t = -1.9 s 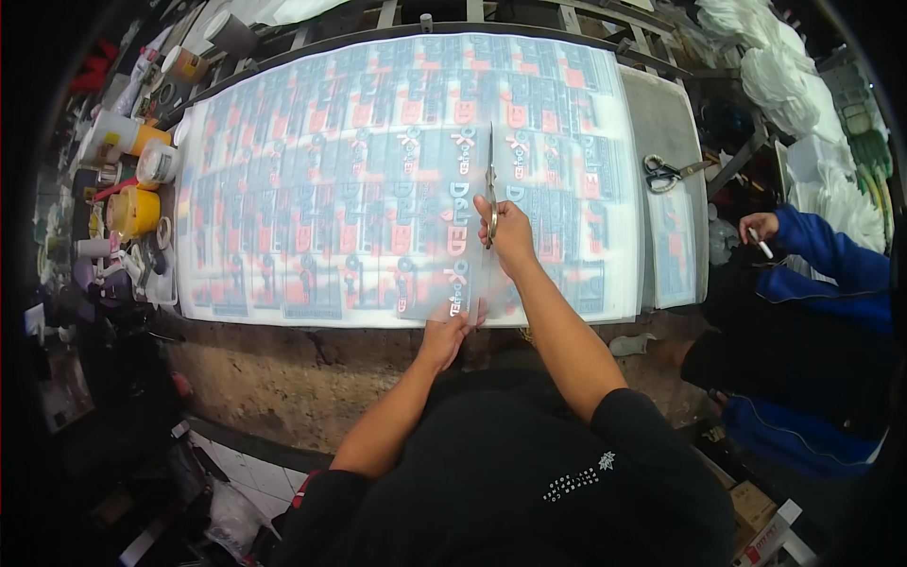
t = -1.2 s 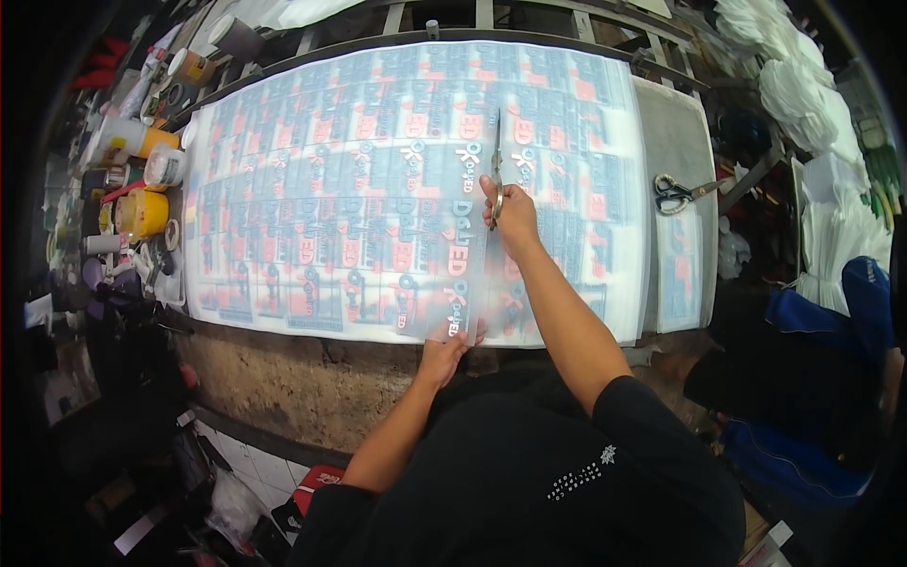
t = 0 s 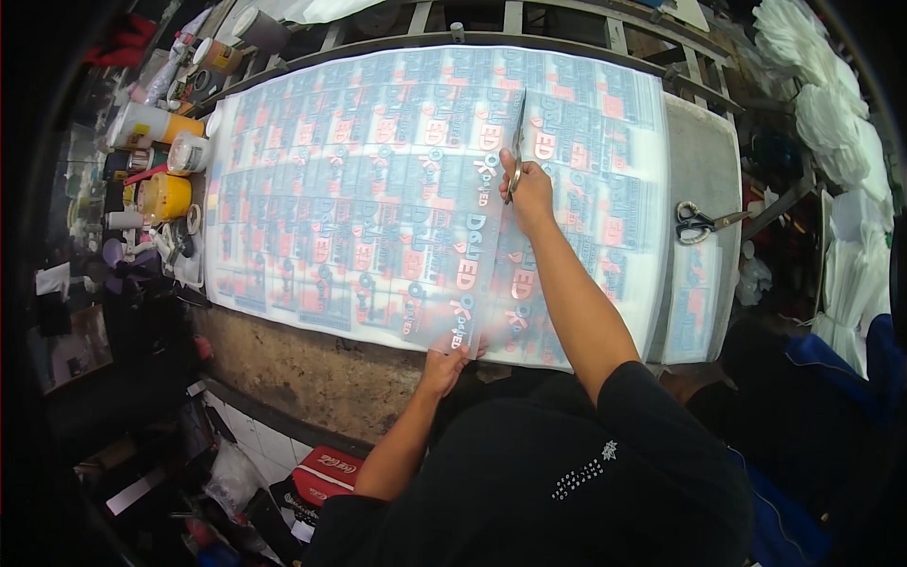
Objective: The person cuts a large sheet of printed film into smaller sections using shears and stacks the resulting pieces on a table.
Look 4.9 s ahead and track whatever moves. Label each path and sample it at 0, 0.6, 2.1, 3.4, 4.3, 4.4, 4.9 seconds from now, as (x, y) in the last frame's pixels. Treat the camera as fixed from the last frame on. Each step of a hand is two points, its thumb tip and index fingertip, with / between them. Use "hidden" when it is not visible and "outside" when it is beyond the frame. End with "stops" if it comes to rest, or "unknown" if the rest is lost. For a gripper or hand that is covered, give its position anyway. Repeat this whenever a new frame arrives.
large metal shears: (516, 153) (545, 215) (446, 375) (453, 316) (453, 293) (454, 289) (459, 268)
translucent printed film sheet: (380, 213) (357, 225) (357, 244) (351, 247) (356, 238) stops
left hand: (466, 342)/(473, 326) (424, 330)/(450, 327) (449, 308)/(457, 306) (442, 324)/(450, 331) (445, 320)/(453, 321) (445, 320)/(453, 320) (447, 321)/(460, 311)
right hand: (501, 149)/(508, 172) (532, 230)/(535, 244) (433, 391)/(447, 403) (435, 334)/(450, 345) (436, 311)/(450, 321) (437, 308)/(453, 318) (440, 284)/(459, 297)

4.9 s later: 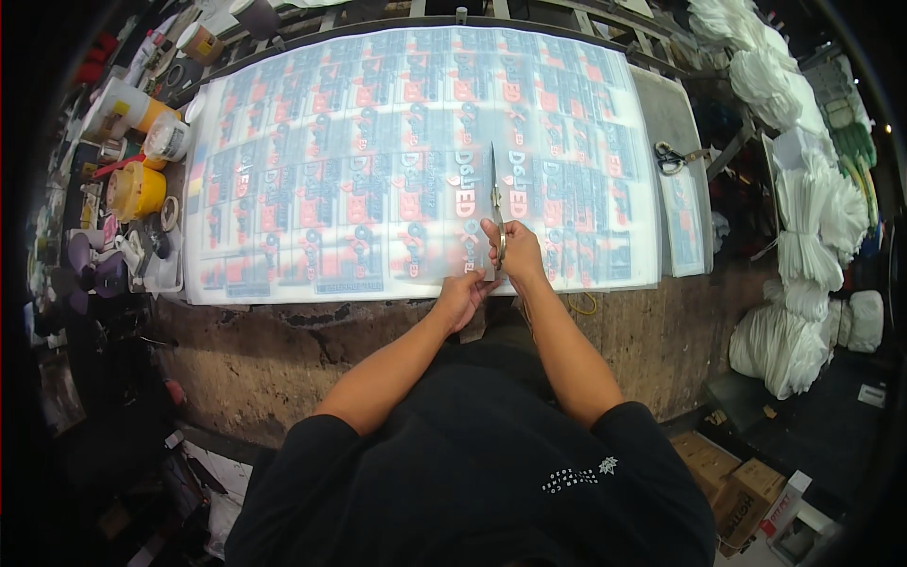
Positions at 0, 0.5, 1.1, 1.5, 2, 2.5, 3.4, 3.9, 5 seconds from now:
large metal shears: (496, 203) (495, 165) (494, 137) (494, 128) (494, 110) (492, 94) (531, 177) (497, 344) (515, 314)
translucent printed film sheet: (380, 191) (381, 187) (378, 185) (379, 182) (380, 179) (377, 178) (343, 185) (378, 189) (431, 193)
left hand: (481, 267)/(489, 257) (478, 272)/(486, 262) (475, 278)/(479, 264) (475, 278)/(478, 263) (477, 278)/(478, 263) (477, 281)/(479, 268) (396, 258)/(424, 256) (424, 241)/(432, 241) (494, 249)/(492, 253)
right hand: (481, 219)/(495, 235) (480, 175)/(492, 193) (481, 146)/(493, 164) (480, 137)/(491, 157) (480, 118)/(492, 137) (479, 97)/(488, 118) (514, 211)/(524, 211) (492, 384)/(500, 379) (512, 336)/(507, 346)

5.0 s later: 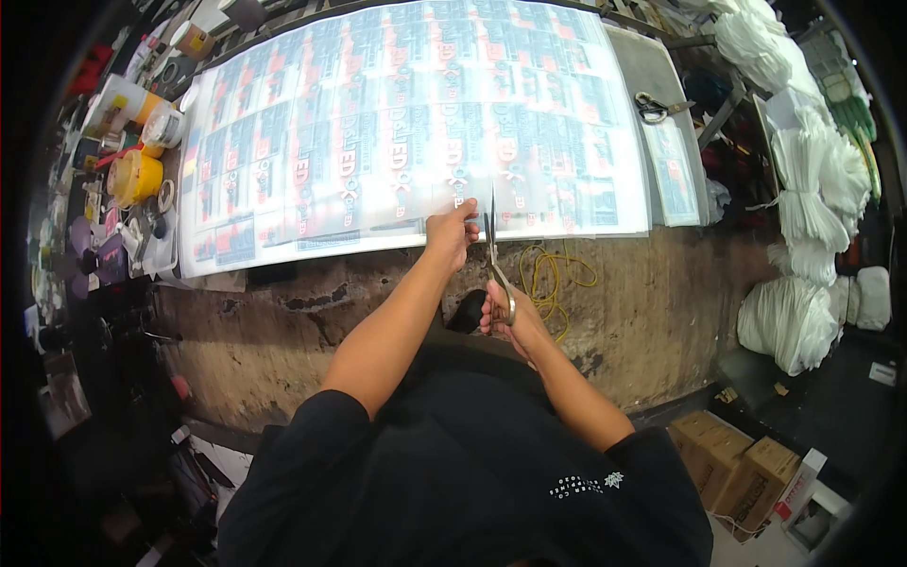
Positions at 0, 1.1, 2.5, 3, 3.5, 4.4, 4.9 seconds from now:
large metal shears: (495, 258) (484, 224) (482, 178) (481, 159) (481, 135) (482, 86) (479, 73)
left hand: (472, 197)/(472, 204) (470, 209)/(480, 204) (469, 210)/(479, 216) (468, 213)/(476, 212) (468, 217)/(475, 207) (469, 224)/(475, 211) (468, 225)/(476, 212)
right hand: (491, 280)/(489, 295) (472, 241)/(480, 258) (470, 195)/(480, 212) (469, 174)/(481, 191) (470, 147)/(481, 167) (470, 93)/(482, 112) (467, 79)/(478, 98)

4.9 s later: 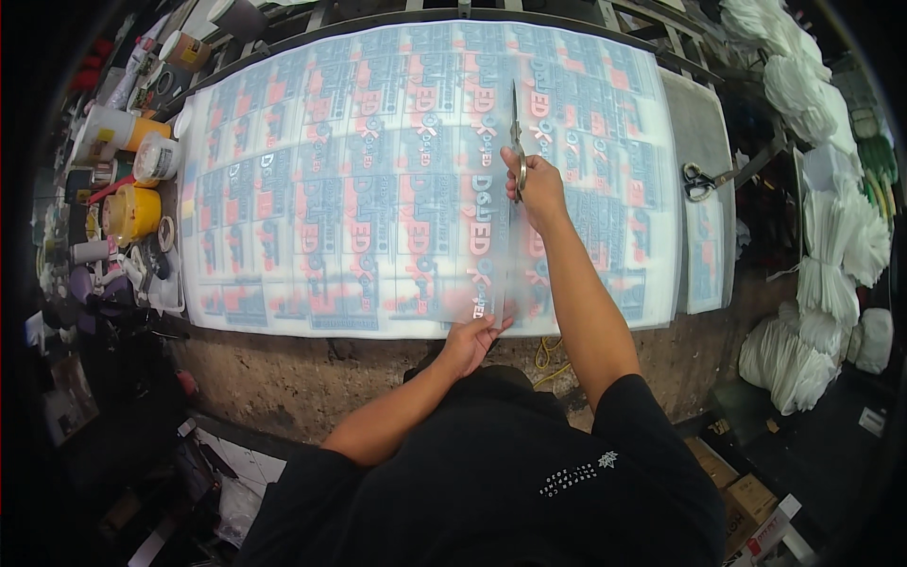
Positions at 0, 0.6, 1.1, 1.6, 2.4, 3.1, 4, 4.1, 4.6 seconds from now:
large metal shears: (516, 139) (515, 120) (515, 105) (535, 79) (514, 391) (494, 354) (492, 312) (491, 306) (490, 289)
translucent printed film sheet: (425, 201) (425, 199) (422, 199) (404, 199) (426, 226) (426, 235) (425, 225) stops
left hand: (491, 313)/(499, 294) (491, 315)/(499, 295) (491, 316)/(499, 296) (489, 311)/(497, 294) (469, 286)/(470, 286) (476, 286)/(477, 286) (473, 292)/(480, 278) (472, 293)/(480, 280) (473, 298)/(481, 298)
right hand: (502, 147)/(512, 168) (501, 125)/(510, 147) (501, 107)/(511, 130) (517, 97)/(525, 116) (514, 430)/(522, 420) (482, 373)/(493, 382) (482, 336)/(492, 344) (482, 329)/(493, 339) (479, 312)/(488, 323)

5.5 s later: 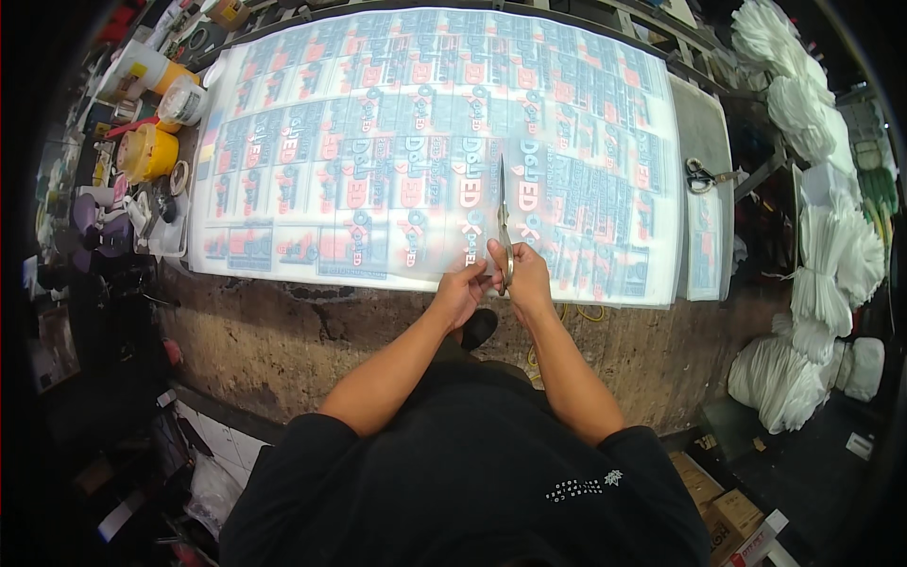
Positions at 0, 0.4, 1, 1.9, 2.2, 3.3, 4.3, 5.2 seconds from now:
large metal shears: (503, 221) (503, 208) (504, 181) (507, 124) (508, 115) (511, 83) (534, 126) (559, 231)
translucent printed film sheet: (442, 179) (441, 179) (441, 175) (445, 164) (446, 166) (445, 164) (436, 150) (462, 168)
left hand: (481, 255)/(489, 254) (482, 258)/(489, 248) (481, 262)/(488, 245) (483, 266)/(491, 252) (483, 268)/(490, 254) (484, 273)/(491, 259) (472, 265)/(474, 255) (448, 244)/(449, 242)
right hand: (491, 238)/(499, 255) (490, 223)/(500, 242) (490, 197)/(502, 217) (496, 130)/(505, 154) unknown

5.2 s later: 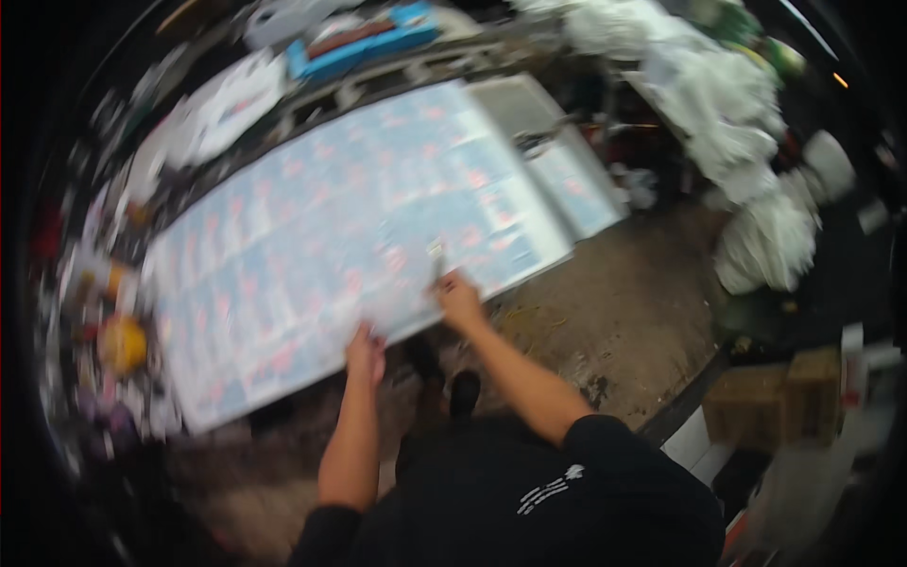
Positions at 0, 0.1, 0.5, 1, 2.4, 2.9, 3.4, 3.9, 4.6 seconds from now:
large metal shears: (438, 258) (460, 270) (447, 373) (410, 348) (396, 316) (390, 301) (386, 290) (379, 276) (372, 257)
left hand: (367, 316)/(369, 316) (375, 308)/(374, 306) (371, 306)/(374, 310) (387, 306)/(390, 309) (387, 311)/(395, 302) (386, 314)/(397, 315) (383, 313)/(394, 313) (387, 316)/(390, 307) (388, 317)/(388, 302)
right hand: (431, 285)/(445, 284) (444, 286)/(461, 289) (462, 389)/(464, 398) (406, 363)/(423, 377) (391, 336)/(406, 346) (386, 319)/(402, 329) (381, 309)/(397, 319) (373, 293)/(391, 304) (365, 274)/(384, 285)

